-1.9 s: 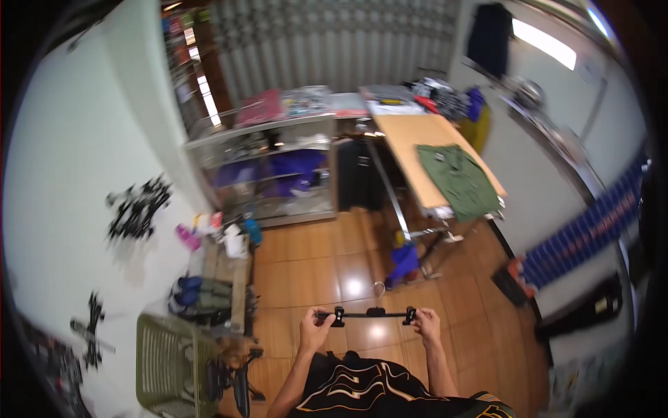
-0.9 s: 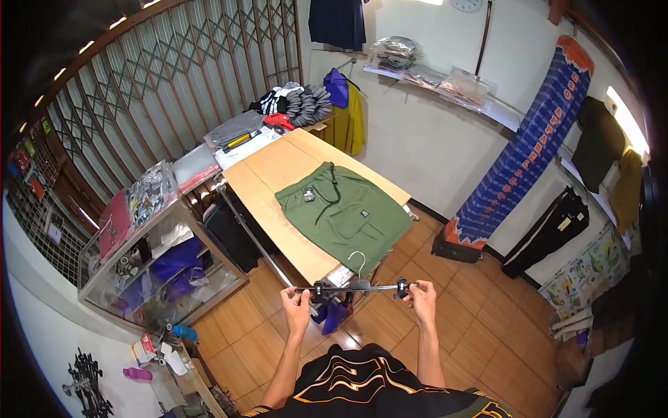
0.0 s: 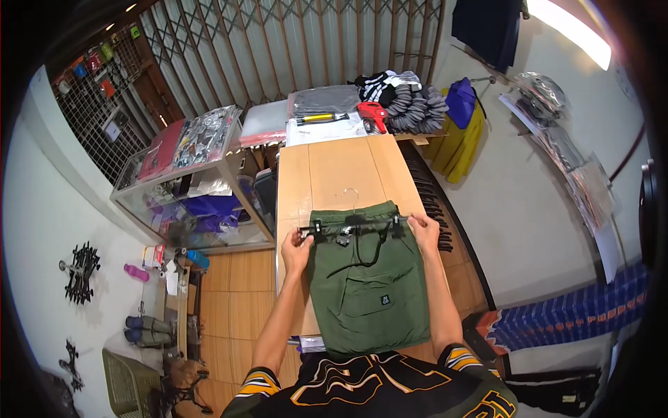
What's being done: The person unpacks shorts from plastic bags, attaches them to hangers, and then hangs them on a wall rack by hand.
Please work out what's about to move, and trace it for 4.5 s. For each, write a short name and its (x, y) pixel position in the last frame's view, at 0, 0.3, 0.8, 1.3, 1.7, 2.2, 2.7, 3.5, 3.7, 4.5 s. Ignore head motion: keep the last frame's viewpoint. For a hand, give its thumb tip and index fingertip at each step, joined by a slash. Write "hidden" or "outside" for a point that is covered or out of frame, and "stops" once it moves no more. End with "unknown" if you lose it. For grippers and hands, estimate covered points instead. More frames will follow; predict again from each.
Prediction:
black clip hanger: (355, 223) (350, 203) (349, 204) (353, 202) (352, 197) (352, 203) (352, 205) (347, 204) (345, 205) (350, 202)
left hand: (312, 237)/(300, 228) (315, 218)/(298, 210) (315, 219)/(298, 211) (316, 222)/(294, 211) (312, 217)/(310, 217) (315, 222)/(304, 217) (316, 223)/(305, 219) (388, 184)/(380, 194) (390, 179)/(379, 194) (388, 172)/(378, 187)
right hand: (411, 218)/(413, 215) (399, 197)/(401, 195) (349, 189)/(350, 183) (316, 207)/(316, 200) (314, 189)/(315, 190) (314, 198)/(315, 198) (318, 200)/(316, 195) (388, 213)/(395, 208) (389, 213)/(395, 210) (392, 209)/(395, 207)

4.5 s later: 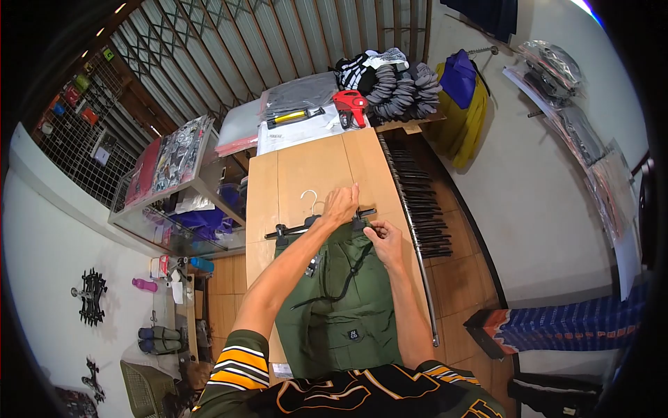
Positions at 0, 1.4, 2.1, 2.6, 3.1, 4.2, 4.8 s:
black clip hanger: (314, 224) (332, 307) outside outside hidden hidden hidden
green cargo shorts: (338, 303) (341, 356) outside outside outside hidden hidden
left hand: (358, 184)/(349, 202) (280, 308)/(285, 297) outside outside unknown
right hand: (365, 229)/(368, 224) (400, 308)/(403, 296) outside outside unknown

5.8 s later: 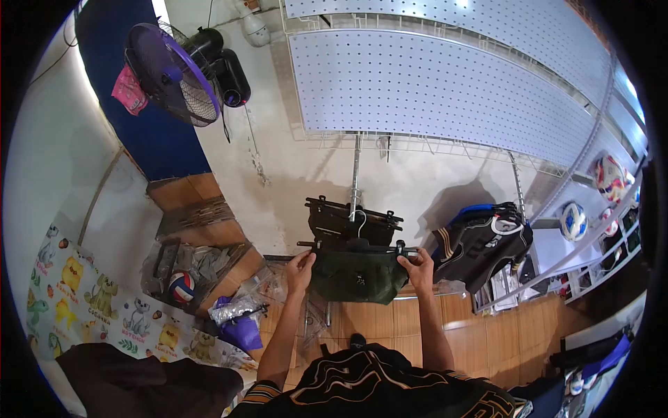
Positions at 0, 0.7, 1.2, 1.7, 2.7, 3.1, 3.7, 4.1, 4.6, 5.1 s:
black clip hanger: (357, 246) (351, 232) (352, 222) (352, 222) hidden hidden hidden hidden hidden hidden
green cargo shorts: (357, 275) (350, 261) (348, 244) (348, 244) hidden hidden hidden hidden hidden hidden
left hand: (312, 254)/(310, 251) (312, 246)/(307, 244) (305, 356)/(299, 349) (292, 384)/(290, 383) outside outside unknown
right hand: (399, 257)/(406, 250) (390, 251)/(399, 243) (386, 384)/(386, 384) outside outside outside outside unknown

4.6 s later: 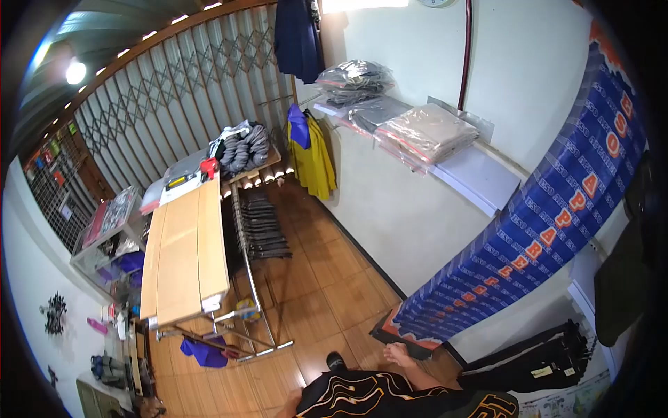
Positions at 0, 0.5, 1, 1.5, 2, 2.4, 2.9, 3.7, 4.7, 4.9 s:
clear plastic zip bag: (377, 113) (377, 113) (377, 113) (379, 116) (380, 119) (370, 114) (343, 131) (295, 229) (187, 302) (182, 291)
folded gray shorts: (379, 112) (379, 112) (379, 112) (381, 114) (381, 116) (372, 111) (344, 127) (294, 224) (183, 299) (178, 289)
left hand: (302, 375)/(305, 378) (328, 241)/(329, 242) (347, 138)/(346, 135) (359, 109)/(352, 100) (362, 107)/(360, 102) (356, 91)/(358, 91) (324, 111)/(329, 111) (277, 225)/(272, 218) (178, 329)/(163, 317) (170, 317)/(157, 305)
right hand: (387, 344)/(386, 346) (379, 269)/(377, 271) (368, 147)/(370, 146) (367, 110)/(374, 107) (368, 110)/(376, 107) (362, 108)/(368, 104) (354, 141)/(358, 142) (309, 218)/(305, 214) (206, 300)/(206, 289) (199, 293)/(200, 282)

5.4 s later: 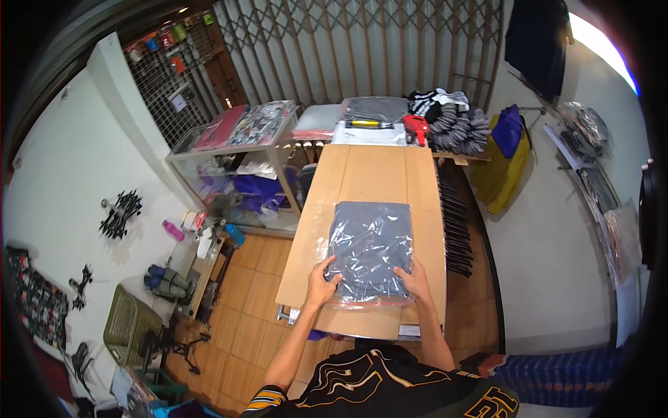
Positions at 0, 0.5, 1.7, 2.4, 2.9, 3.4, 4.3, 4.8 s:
clear plastic zip bag: (371, 253) (369, 234) stops
folded gray shorts: (371, 250) (370, 231) stops
left hand: (341, 277)/(334, 257) (341, 257)/(334, 236) (396, 287)/(399, 277) (398, 285)/(401, 279) (395, 276)/(396, 272) (380, 272)/(381, 264) (348, 279)/(345, 272) (331, 253)/(329, 249)
right hand: (394, 270)/(401, 252) (399, 273)/(406, 269) (404, 287)/(401, 290) (402, 288)/(400, 290) (401, 291)/(400, 295) (394, 292)/(405, 292) stops

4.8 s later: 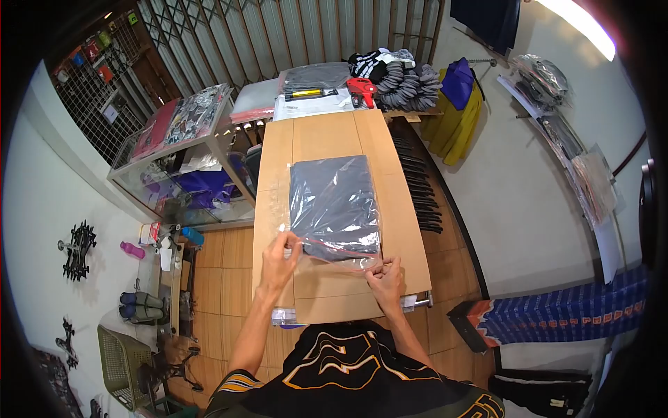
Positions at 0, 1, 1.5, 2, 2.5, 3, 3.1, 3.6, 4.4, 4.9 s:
clear plastic zip bag: (334, 212) (336, 212) (337, 213) (339, 216) (340, 222) (336, 221) (335, 219) (325, 166) (111, 259) (140, 307)
folded gray shorts: (334, 208) (334, 208) (335, 208) (336, 210) (341, 242) (341, 246) (341, 245) (338, 241) (332, 251) (332, 251)
left hand: (299, 243)/(295, 239) (308, 242)/(304, 240) (327, 225)/(317, 200) (315, 178)/(303, 169) (312, 180)/(302, 173) (290, 164)/(289, 169) (287, 159)/(288, 164) (280, 81)/(284, 84) (71, 255)/(79, 254) (90, 285)/(95, 287)
right hand: (371, 271)/(385, 263) (374, 270)/(382, 273) (341, 265)/(340, 244) (342, 257)/(340, 252) (342, 299)/(344, 290) (332, 297)/(338, 276) (332, 298)/(338, 274) (331, 298)/(335, 273) (231, 293)/(242, 273) (184, 285)/(187, 286)

